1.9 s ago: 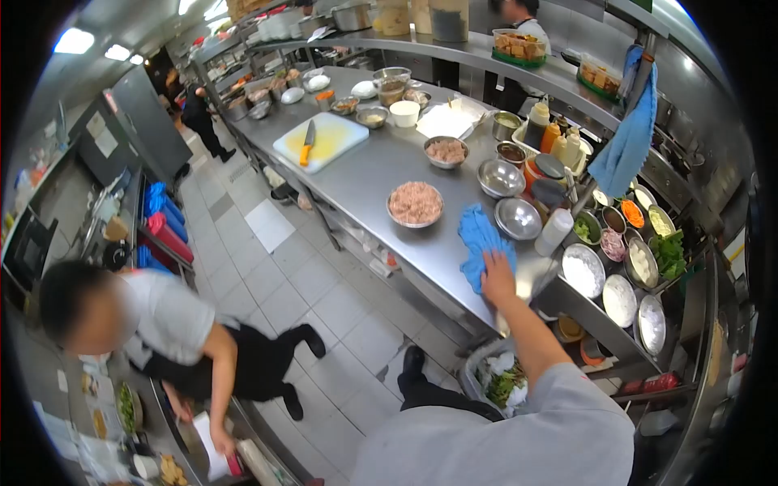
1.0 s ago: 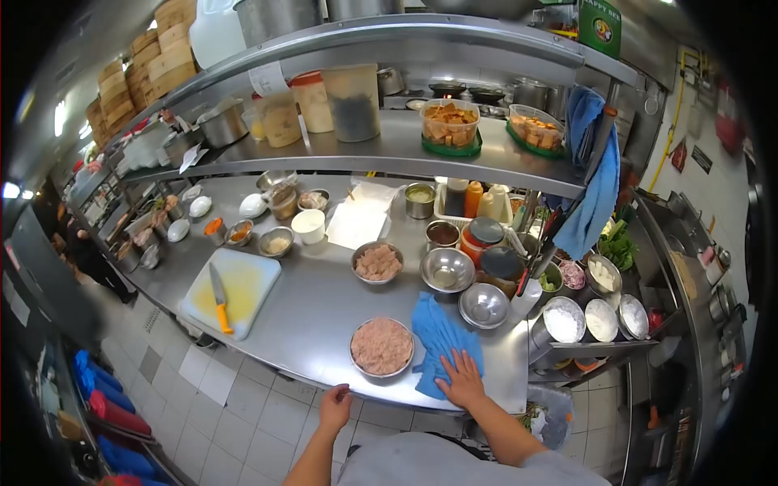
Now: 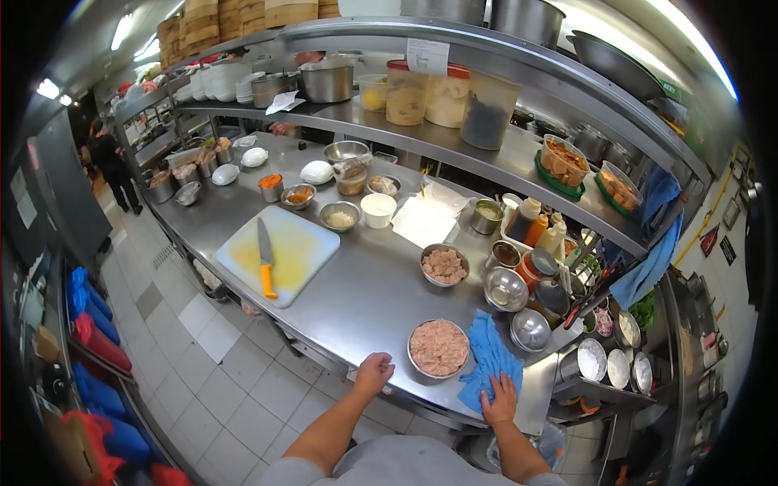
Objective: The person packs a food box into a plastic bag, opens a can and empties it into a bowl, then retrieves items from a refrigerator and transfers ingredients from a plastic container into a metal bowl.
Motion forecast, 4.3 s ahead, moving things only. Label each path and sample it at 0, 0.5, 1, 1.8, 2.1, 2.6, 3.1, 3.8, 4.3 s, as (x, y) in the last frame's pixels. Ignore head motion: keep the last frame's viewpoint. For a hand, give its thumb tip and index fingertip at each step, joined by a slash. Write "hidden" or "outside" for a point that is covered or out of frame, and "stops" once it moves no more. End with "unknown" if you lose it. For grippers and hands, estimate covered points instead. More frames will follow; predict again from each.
left hand: (392, 363)/(388, 357) (392, 363)/(388, 357) (392, 362)/(388, 357) (391, 362)/(389, 356) (392, 362)/(389, 356) (392, 362)/(390, 356) (392, 362)/(391, 357) (346, 410)/(337, 406) outside

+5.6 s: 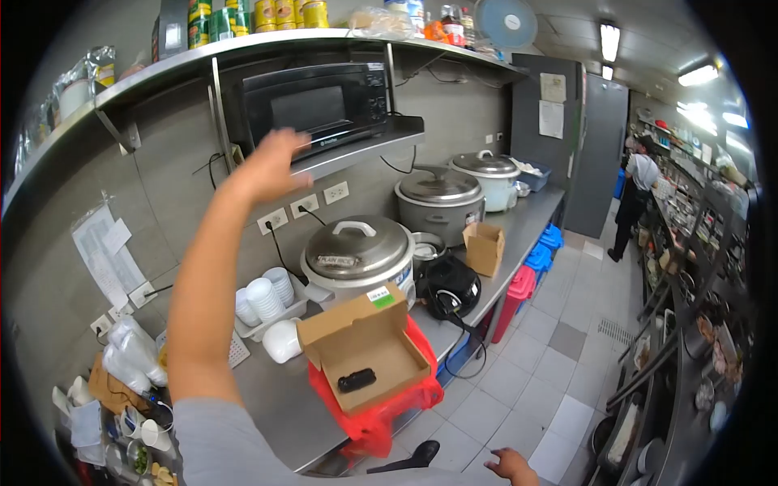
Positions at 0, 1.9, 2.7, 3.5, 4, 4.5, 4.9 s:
yellow tin can: hidden (577, 257) (548, 469) hidden hidden hidden hidden
left hand: (307, 181)/(306, 139) (583, 291)/(576, 263) (536, 482)/(553, 459) (389, 485)/(385, 479) (429, 450)/(423, 441) (373, 463)/(367, 471) (321, 387)/(317, 387)
right hand: (484, 462)/(493, 449) (522, 484)/(538, 480) (528, 479)/(573, 447) unknown

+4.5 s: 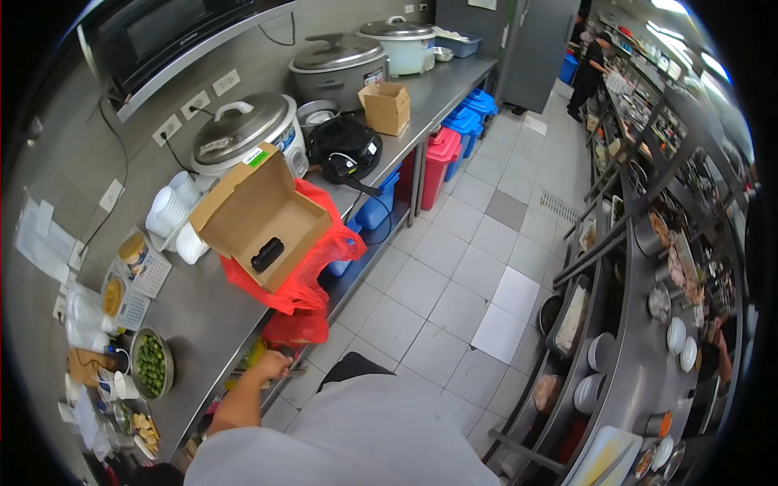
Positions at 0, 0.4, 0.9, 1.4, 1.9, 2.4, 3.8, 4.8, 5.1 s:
cardboard food box with cartoon sticker: (261, 220) (261, 220) (272, 224) (283, 238) (265, 267) (272, 276) (272, 282) (255, 276) (259, 276)
left hand: (287, 350)/(285, 359) (214, 276)/(215, 277) (191, 239)/(213, 242) (217, 250)/(227, 250) (225, 285)/(232, 290) (245, 297)/(237, 306) (251, 308)/(258, 319) (230, 294)/(215, 298) (228, 288)/(225, 296)
right hand: (597, 469)/(605, 480) (396, 325)/(398, 305) (273, 144)/(277, 142) (301, 188)/(291, 171) (289, 219)/(283, 203) (288, 233)/(292, 223) (292, 236)/(292, 235) (283, 221)/(283, 211) (321, 155)/(322, 157)

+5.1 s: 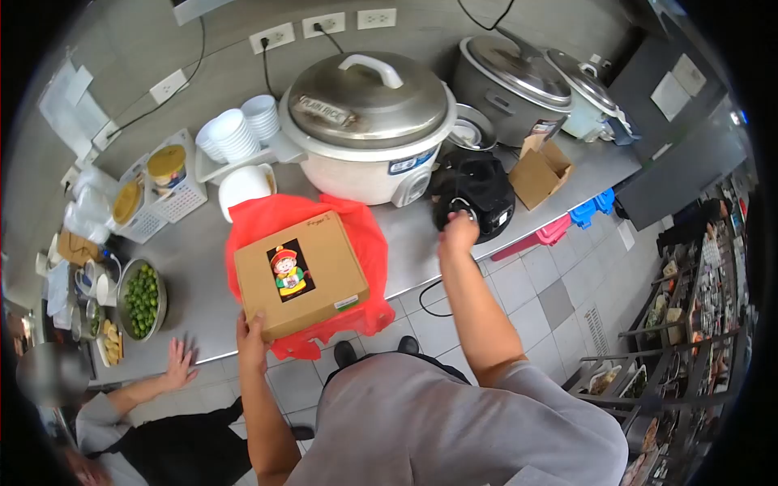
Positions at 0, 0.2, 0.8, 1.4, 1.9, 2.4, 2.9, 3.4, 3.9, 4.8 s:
cardboard food box with cartoon sticker: (300, 275) (301, 277) (251, 317) (252, 405) (298, 327) (280, 324) (308, 327) (306, 324) (322, 329) (263, 327)
red plastic bag: (311, 265) (311, 265) (286, 292) (242, 300) (206, 292) (227, 259) (244, 257) (251, 252) (265, 271) (264, 266)
left hand: (260, 309)/(252, 303) (258, 316)/(252, 309) (226, 377)/(231, 361) (228, 392)/(244, 376) (240, 363)/(255, 344) (233, 367)/(236, 351) (230, 337)/(232, 323) (217, 326)/(226, 312) (232, 363)/(241, 351) (230, 357)/(251, 344)
right hand: (454, 206)/(452, 206) (375, 225)/(369, 227) (339, 260)/(352, 242) (317, 273)/(322, 275) (314, 242)/(316, 258) (323, 281)/(321, 258) (358, 286)/(347, 289) (367, 276)/(349, 285) (370, 279)/(360, 271) (341, 274)/(345, 270)

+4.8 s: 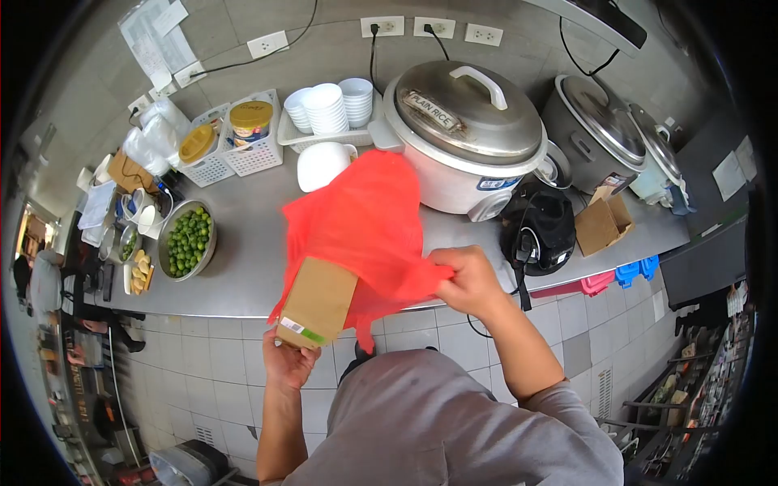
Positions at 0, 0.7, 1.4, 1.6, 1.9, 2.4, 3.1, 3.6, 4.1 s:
cardboard food box with cartoon sticker: (317, 301) (312, 263) hidden hidden hidden hidden hidden hidden hidden
red plastic bag: (362, 243) (324, 261) (331, 259) (318, 264) (288, 278) (274, 293) (295, 281) (319, 282) (304, 290)
left hand: (275, 321)/(300, 315) (275, 308)/(258, 301) (273, 307)/(260, 287) (239, 350)/(225, 331) (217, 343)/(215, 339) (328, 302)/(323, 273) (382, 323)/(355, 296) (373, 310)/(362, 313) (333, 362)/(331, 353)
right hand: (430, 270)/(431, 267) (416, 339)/(403, 321) (347, 337)/(324, 299) (354, 304)/(349, 271) (383, 239)/(384, 221) (352, 382)/(352, 381) (267, 355)/(267, 356) (338, 390)/(330, 387) (346, 315)/(346, 319)

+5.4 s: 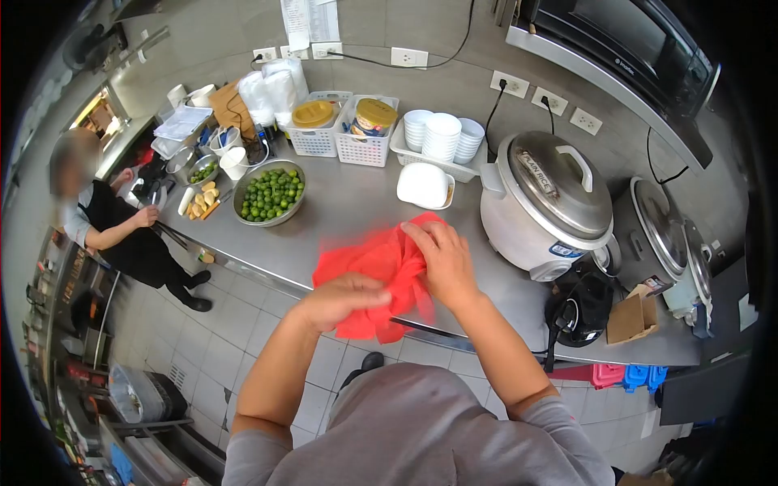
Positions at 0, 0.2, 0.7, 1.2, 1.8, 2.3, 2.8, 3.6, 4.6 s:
red plastic bag: (378, 277) (388, 265) (403, 269) (419, 262) (423, 274) (430, 275) (427, 266) (436, 271) hidden
left hand: (384, 285)/(391, 291) (381, 253)/(397, 264) (351, 276)/(337, 269) (410, 308)/(415, 287) (396, 277)/(392, 260) (387, 272)/(392, 262) (410, 310)/(414, 288) (388, 302)/(380, 235) unknown
right hand: (416, 262)/(406, 232) (405, 278)/(402, 247) (476, 276)/(473, 268) (396, 295)/(393, 285) (398, 272)/(397, 272) (397, 266)/(395, 264) (407, 286)/(409, 282) (428, 258)/(435, 253) (660, 419)/(658, 416)

